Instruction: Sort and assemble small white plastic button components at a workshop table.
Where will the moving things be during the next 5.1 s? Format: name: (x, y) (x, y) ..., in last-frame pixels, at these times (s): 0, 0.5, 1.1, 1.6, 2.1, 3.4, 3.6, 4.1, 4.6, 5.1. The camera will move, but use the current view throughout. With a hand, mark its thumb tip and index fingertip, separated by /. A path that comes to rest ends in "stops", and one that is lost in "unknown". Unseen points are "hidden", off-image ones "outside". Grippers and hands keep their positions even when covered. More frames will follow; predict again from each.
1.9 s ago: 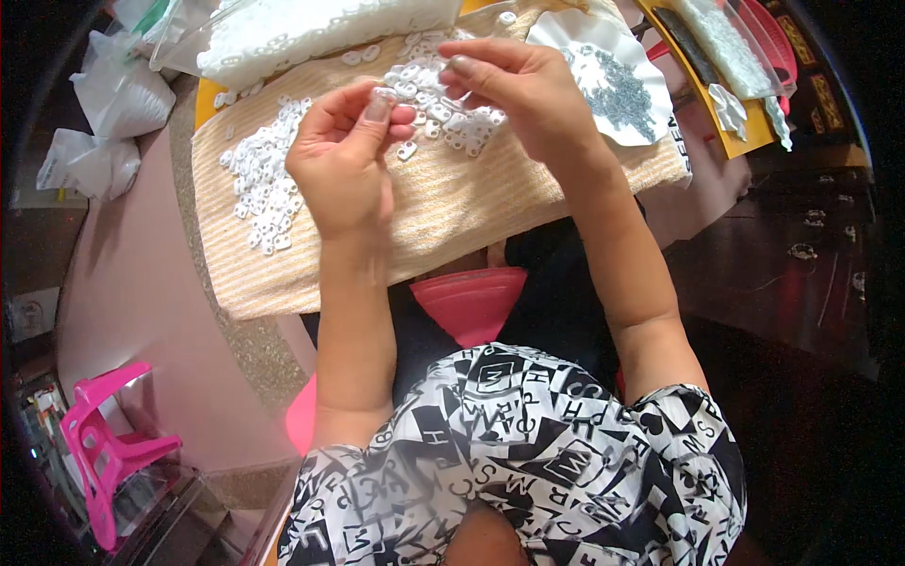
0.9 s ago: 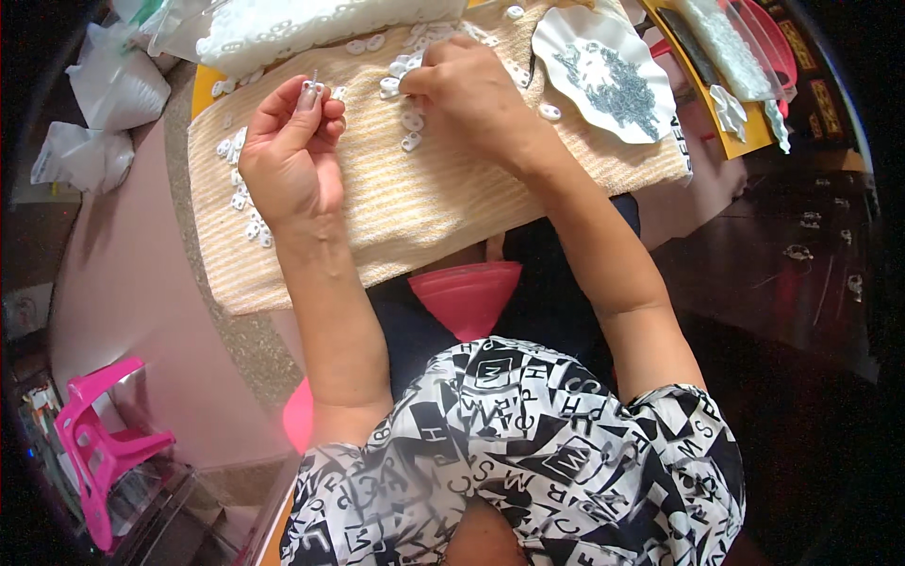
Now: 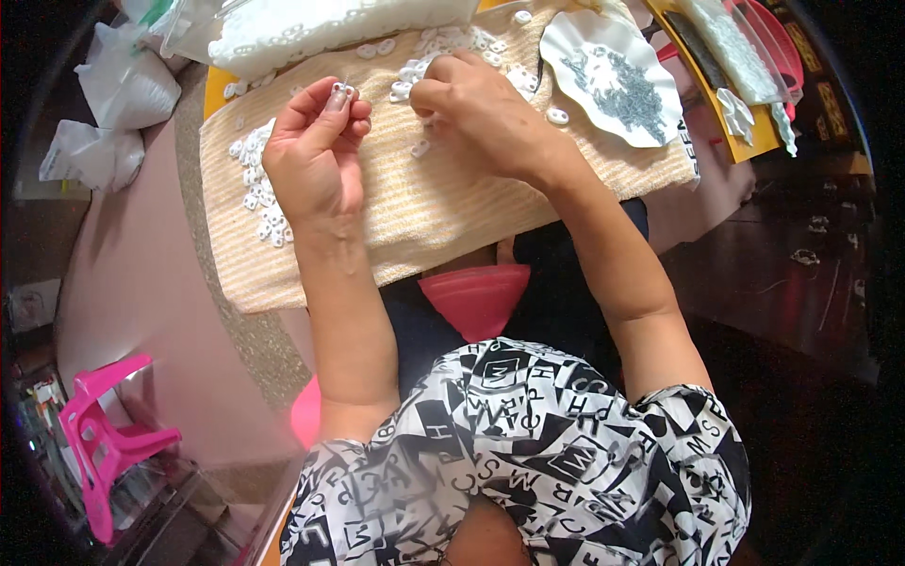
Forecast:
small white plastic insert: (342, 91) (426, 100) (436, 95) (445, 135) (427, 91) (427, 115) (416, 116) (408, 110) (408, 105) (416, 104)
white oval plastic button shell: hidden (444, 80) (447, 84) (455, 77) (463, 71) hidden hidden hidden hidden hidden
left hand: (338, 98)/(332, 84) (412, 106)/(418, 83) (428, 107)/(429, 83) (435, 139)/(439, 122) (424, 102)/(423, 82) (429, 119)/(430, 103) (421, 117)/(421, 105) (412, 115)/(409, 106) (406, 107)/(404, 97) (404, 114)/(397, 98)
right hand: (435, 112)/(427, 101) (459, 73)/(442, 67) (457, 75)/(440, 80) (455, 110)/(439, 120) (481, 70)/(457, 60) (442, 115)/(448, 111) (432, 113)/(446, 114) (429, 109)/(429, 113) (456, 83)/(447, 70) (484, 58)/(467, 56)

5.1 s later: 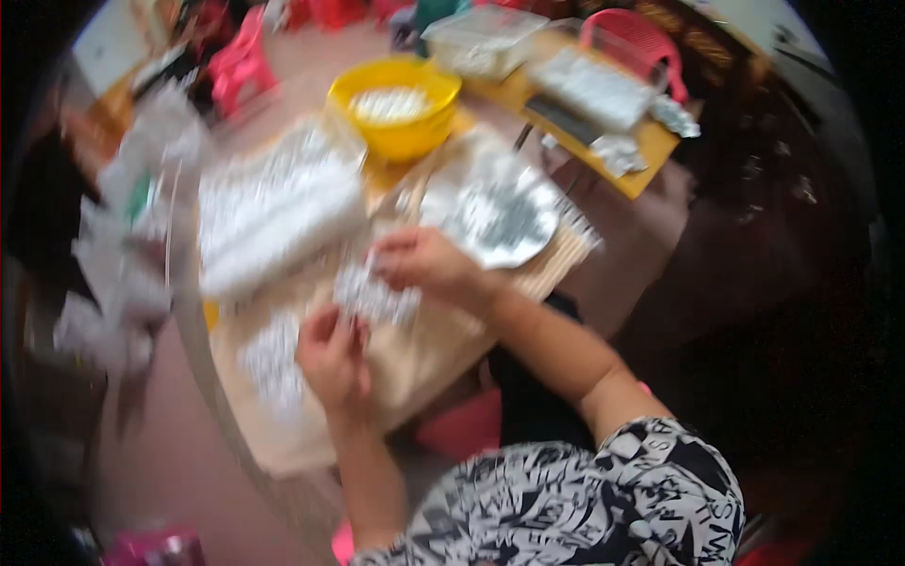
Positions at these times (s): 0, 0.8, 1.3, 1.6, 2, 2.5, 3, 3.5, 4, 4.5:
small white plastic insert: (347, 310) (353, 309) (356, 309) (354, 312) (355, 320) (360, 324) (355, 301) (402, 129) hidden hidden
white oval plastic button shell: hidden (365, 293) (362, 298) (356, 305) (357, 310) (360, 320) (356, 296) (403, 128) hidden hidden
left hand: (344, 317)/(336, 308) (350, 317)/(346, 302) (354, 316)/(350, 302) (355, 316)/(350, 303) (362, 326)/(344, 300) (370, 329)/(352, 318) (348, 318)/(330, 291) (334, 319)/(326, 306) (340, 314)/(340, 301) (360, 315)/(361, 308)
right hand: (377, 261)/(368, 262) (372, 293)/(360, 285) (370, 299)/(362, 289) (363, 305)/(356, 299) (363, 308)/(357, 305) (364, 316)/(361, 313) (363, 295)/(359, 290) (403, 125)/(404, 126) (526, 320)/(541, 309) (539, 331)/(533, 308)

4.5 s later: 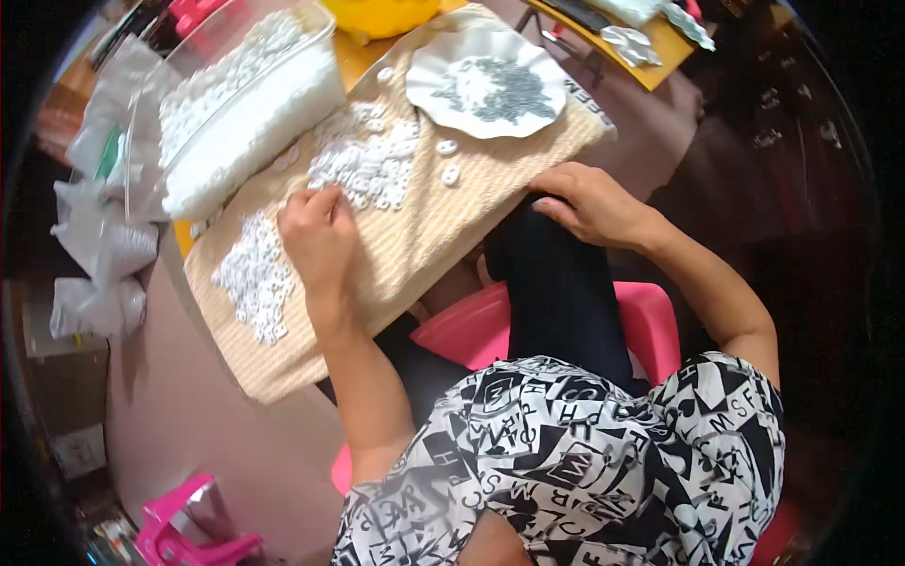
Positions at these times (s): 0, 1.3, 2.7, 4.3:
left hand: (338, 199)/(339, 191) (328, 193)/(315, 176) (313, 190)/(309, 178) (311, 205)/(316, 205)
right hand: (547, 212)/(540, 186) (481, 64)/(471, 61) (323, 171)/(317, 165) (398, 288)/(395, 282)

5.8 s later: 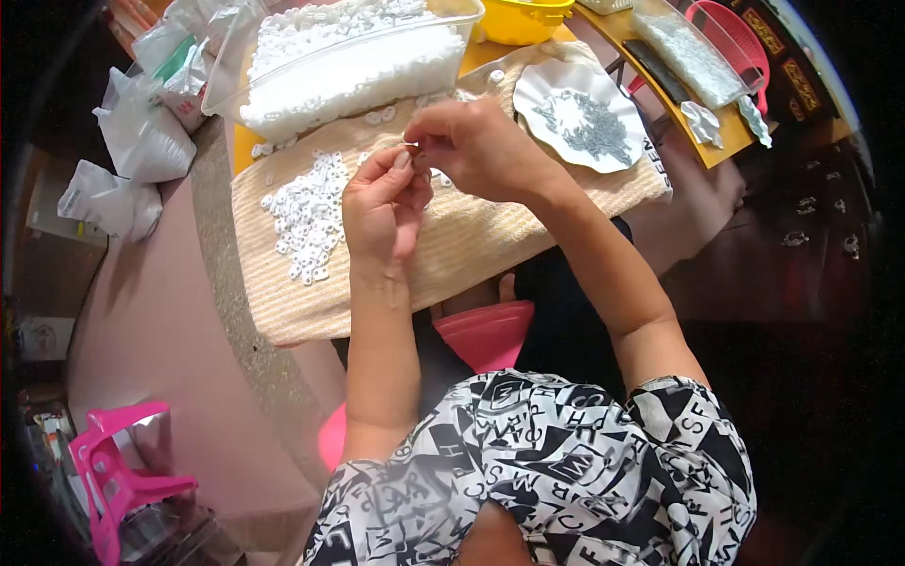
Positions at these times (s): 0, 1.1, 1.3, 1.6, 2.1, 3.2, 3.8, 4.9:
small white plastic insert: (410, 146) (415, 158) (415, 156) (422, 154) (426, 159) (435, 161) (424, 159) (427, 160)
tiny metal spring: hidden (448, 139) (443, 132) (445, 134) (438, 142) (437, 156) (426, 155) (428, 156)
left hand: (402, 155)/(409, 147) (408, 157)/(409, 147) (405, 157)/(409, 149) (406, 157)/(412, 145) (416, 159)/(415, 148) (433, 165)/(429, 155) stops
right hand: (423, 155)/(418, 136) (457, 134)/(450, 139) (452, 129)/(445, 133) (454, 130)/(446, 133) (445, 137)/(439, 140) (444, 149)/(441, 152) (437, 152)/(429, 155) (434, 154)/(431, 156)

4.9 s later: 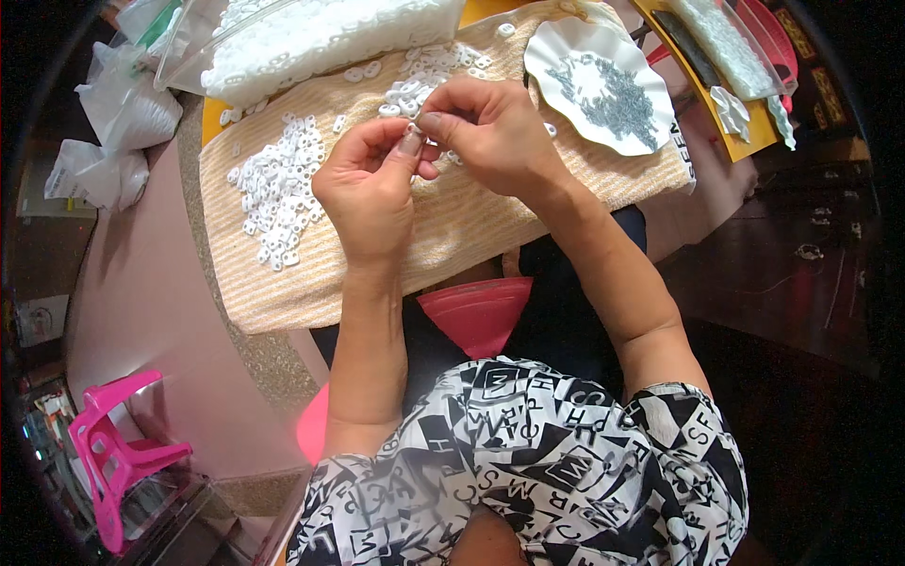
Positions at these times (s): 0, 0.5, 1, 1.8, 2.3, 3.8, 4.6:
small white plastic insert: (414, 129) (314, 122) (340, 118) (398, 122) (413, 127) (418, 130) (428, 146)
white oval plastic button shell: hidden hidden hidden (460, 91) (427, 119) (428, 121) (430, 139)
left hand: (416, 134)/(411, 120) (315, 128)/(306, 118) (338, 125)/(332, 113) (395, 132)/(395, 109) (404, 132)/(411, 112) (415, 137)/(414, 112) (440, 157)/(426, 120)
right hand: (424, 122)/(420, 123) (456, 70)/(452, 58) (454, 92)/(444, 83) (465, 85)/(452, 79) (440, 119)/(437, 115) (442, 121)/(425, 104) (437, 136)/(444, 136)

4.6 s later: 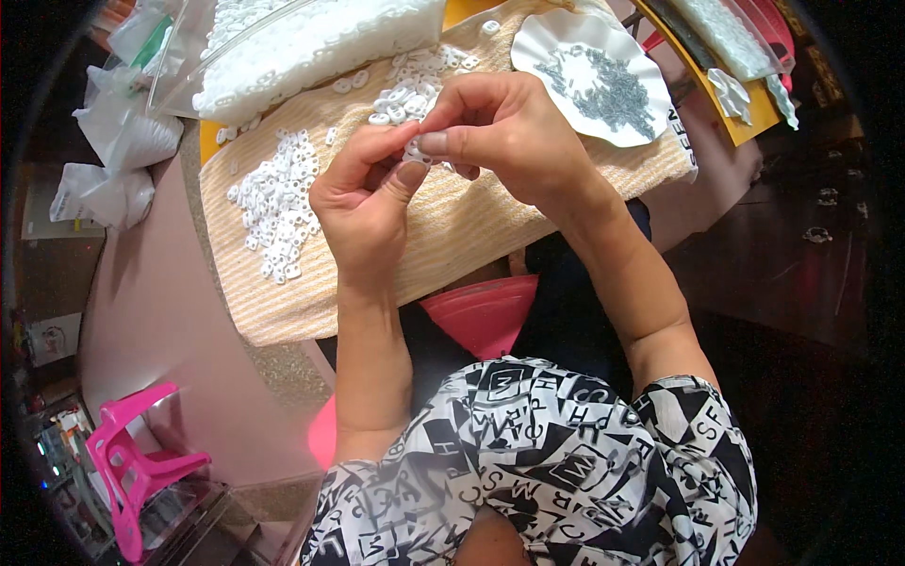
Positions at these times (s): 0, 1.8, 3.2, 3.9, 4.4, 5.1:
small white plastic insert: (414, 156) outside hidden hidden hidden hidden
white oval plastic button shell: (416, 149) outside hidden hidden hidden hidden
small white plastic insert: hidden hidden (413, 148) (405, 144) (399, 140) (388, 140)
left hand: (428, 166)/(411, 129) (378, 141)/(360, 115) (404, 169)/(405, 147) (419, 171)/(421, 170) (398, 143)/(403, 141) (379, 146)/(374, 133)
right hand: (422, 145)/(429, 144) outside (490, 93)/(474, 75) (558, 87)/(552, 85) (567, 64)/(561, 57) (454, 91)/(444, 85)

